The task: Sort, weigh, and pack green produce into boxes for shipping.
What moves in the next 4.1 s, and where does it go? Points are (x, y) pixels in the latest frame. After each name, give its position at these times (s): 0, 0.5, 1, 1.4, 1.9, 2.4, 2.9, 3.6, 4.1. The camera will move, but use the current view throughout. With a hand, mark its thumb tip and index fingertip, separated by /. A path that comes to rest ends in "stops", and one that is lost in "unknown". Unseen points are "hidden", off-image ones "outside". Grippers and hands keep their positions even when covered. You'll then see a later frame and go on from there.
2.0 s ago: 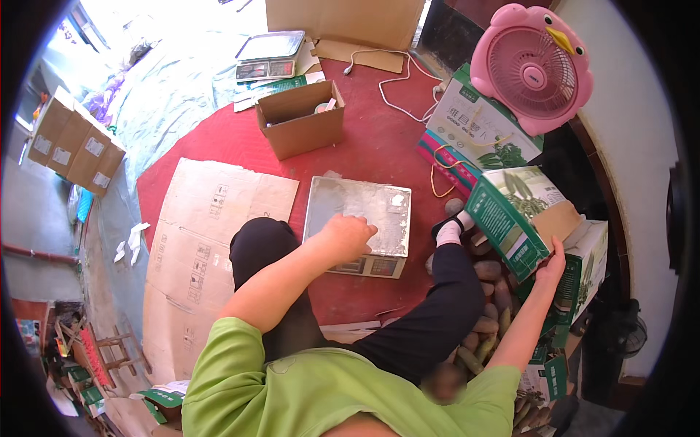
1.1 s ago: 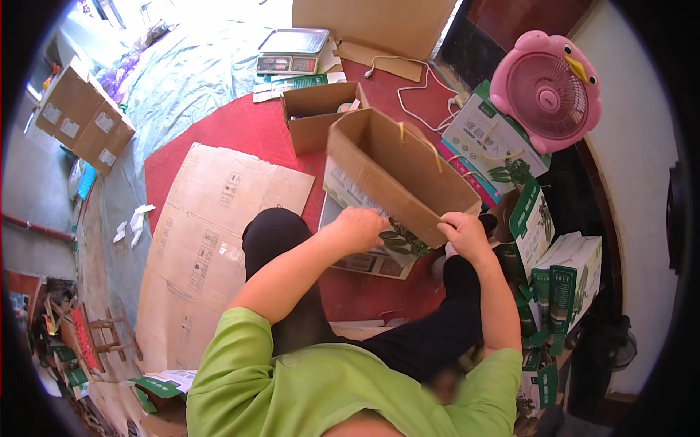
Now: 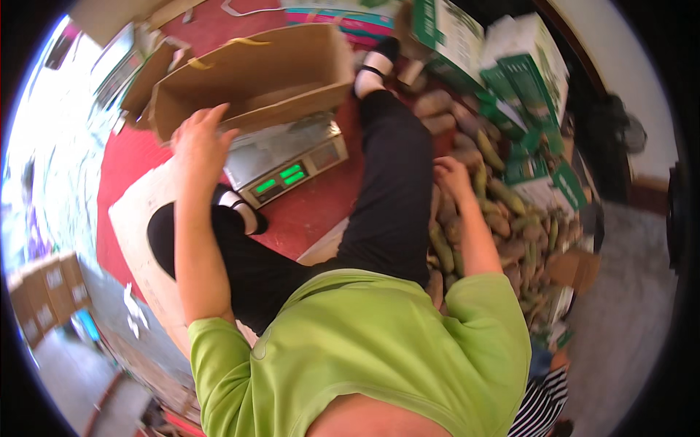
green and white carton with yellow handles: (252, 85) (262, 94) (262, 99) (255, 96) (259, 94) (260, 90) (258, 92) (255, 105) (258, 105)
reddish-brown radish: hidden (473, 238) (473, 238) (473, 238) (473, 238) (476, 238) (482, 230) (361, 47) (248, 135)
left hand: (230, 131)/(224, 104) (223, 130)/(222, 123) (234, 134)/(236, 126) (234, 137)/(232, 124) (237, 138)/(234, 127) (243, 140)/(238, 129) (251, 140)/(248, 131) (258, 149)/(256, 140) (263, 154)/(262, 147)
right hand: (437, 167)/(434, 162) (391, 244)/(390, 243) (426, 249)/(426, 246) (453, 246)/(451, 249) (462, 237)/(454, 244) (464, 236)/(458, 242) (478, 233)/(469, 238) (398, 61)/(394, 61) (262, 137)/(266, 124)

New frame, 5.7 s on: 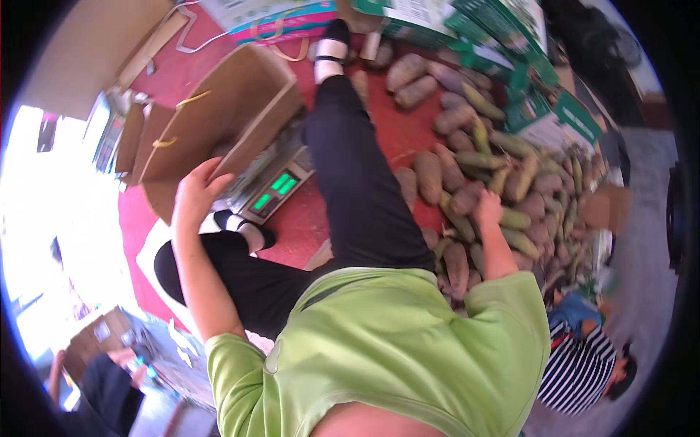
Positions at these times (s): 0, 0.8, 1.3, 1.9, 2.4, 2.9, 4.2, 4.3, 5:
green and white carton with yellow handles: (221, 129) (215, 139) (210, 142) (211, 141) (216, 141) (217, 139) (219, 140) (218, 139) (228, 134)
green radish: (498, 184) (516, 166) (450, 100) (181, 149) hidden hidden hidden hidden hidden
left hand: (226, 179)/(217, 162) (245, 181)/(233, 165) (248, 178)/(236, 167) (254, 175)/(244, 160) (256, 178)/(248, 168) (254, 174)/(246, 164) (251, 177)/(244, 166) (252, 177)/(244, 167) (229, 187)/(227, 162)
right hand: (479, 202)/(478, 194) (494, 189)/(497, 173) (470, 86)/(476, 72) (222, 92)/(210, 73) (327, 39)/(323, 32) (427, 141)/(424, 136) (312, 172)/(306, 166) (315, 170)/(309, 164) (405, 188)/(408, 175)

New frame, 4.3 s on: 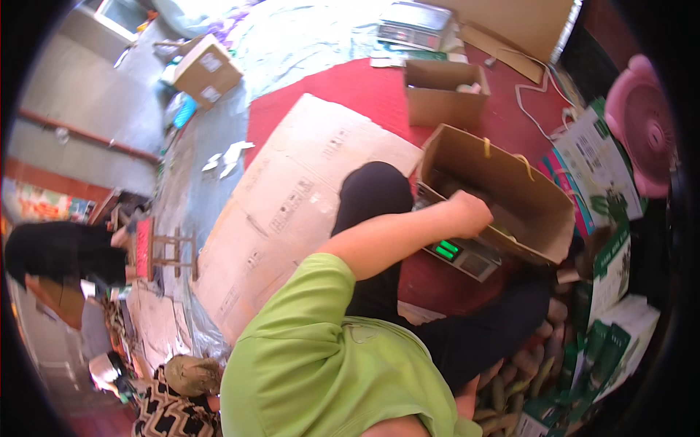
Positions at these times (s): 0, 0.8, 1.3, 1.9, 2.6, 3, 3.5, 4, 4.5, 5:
green and white carton with yellow handles: (495, 194) (505, 206) (501, 206) (504, 200) (493, 192) (489, 191) (491, 192) (489, 189) (495, 192) (503, 199)
plump dark green radish: hidden hidden hidden hidden hidden hidden (592, 290) (516, 186) (514, 215) (514, 215)
left hand: (473, 237)/(476, 224) (466, 223)/(483, 212) (464, 221)/(479, 209) (468, 225)/(482, 213) (473, 235)/(476, 221) (476, 238)/(479, 224) (479, 231)/(480, 226) (481, 229)/(481, 228) (479, 232)/(479, 229) (468, 223)/(486, 212)
right hand: (459, 267)/(462, 259) (464, 346)/(474, 343) (466, 353)/(476, 351) (450, 372)/(457, 367) (468, 354)/(475, 347) (491, 356)/(501, 348) (599, 305)/(616, 300) (545, 193)/(555, 177) (564, 292)/(571, 286) (446, 346)/(443, 346)

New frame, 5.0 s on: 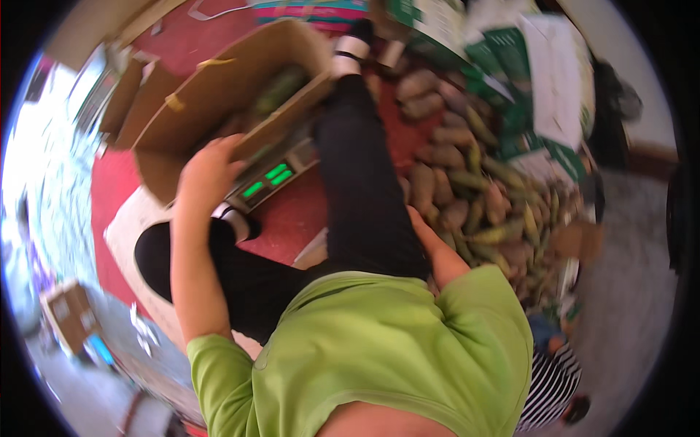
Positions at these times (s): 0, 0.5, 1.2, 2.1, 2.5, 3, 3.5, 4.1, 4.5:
tapered green radish: (498, 233) (498, 233) (498, 233) (500, 235) (498, 197) (500, 139) (253, 59) (259, 96) (259, 96)
right hand: (391, 210)/(390, 211) (395, 208)/(396, 204) (462, 235)/(462, 232) (470, 238)/(468, 237) (489, 212)/(486, 215) (543, 156)/(538, 155) (273, 16)/(260, 29) (427, 135)/(424, 130) (414, 233)/(414, 232)

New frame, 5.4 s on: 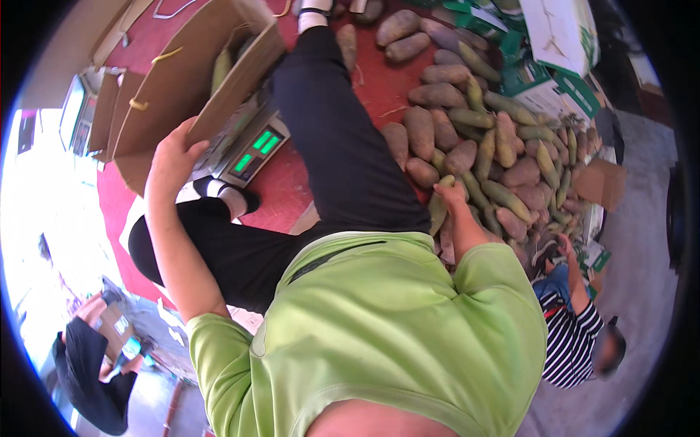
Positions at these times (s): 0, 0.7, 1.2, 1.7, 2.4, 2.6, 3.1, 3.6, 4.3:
long pale green radish: (440, 204) (421, 82) (197, 55) (194, 93) stops
left hand: (203, 143)/(198, 117) (199, 150)/(190, 148) (202, 148)/(194, 145) (196, 147)/(187, 135) (191, 146)/(188, 125) (192, 145)/(189, 124) (186, 150)/(184, 129) (194, 147)/(188, 126) (201, 144)/(192, 125)
right hand: (435, 185)/(448, 181) (422, 80)/(434, 54) (197, 13)/outside (417, 95)/(417, 89) (430, 187)/(431, 183) (468, 173)/(469, 173) (466, 175)/(466, 177) (455, 194)/(463, 195) (453, 204)/(466, 200)

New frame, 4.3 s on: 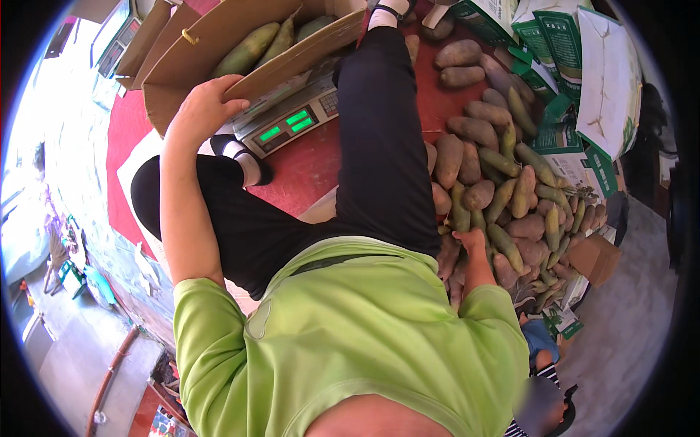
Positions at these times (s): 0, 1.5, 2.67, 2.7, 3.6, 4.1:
long green radish: (464, 249) (278, 46) hidden hidden hidden (329, 27)
left hand: (242, 103)/(239, 80) (243, 107)/(233, 100) (225, 101)/(227, 85) (224, 101)/(226, 86) (238, 101)/(235, 86) (249, 96)/(244, 77)
right hand: (455, 236)/(468, 235) outside (450, 224)/(450, 221) (453, 225)/(453, 222) (436, 221)/(438, 217) (456, 227)/(453, 232)

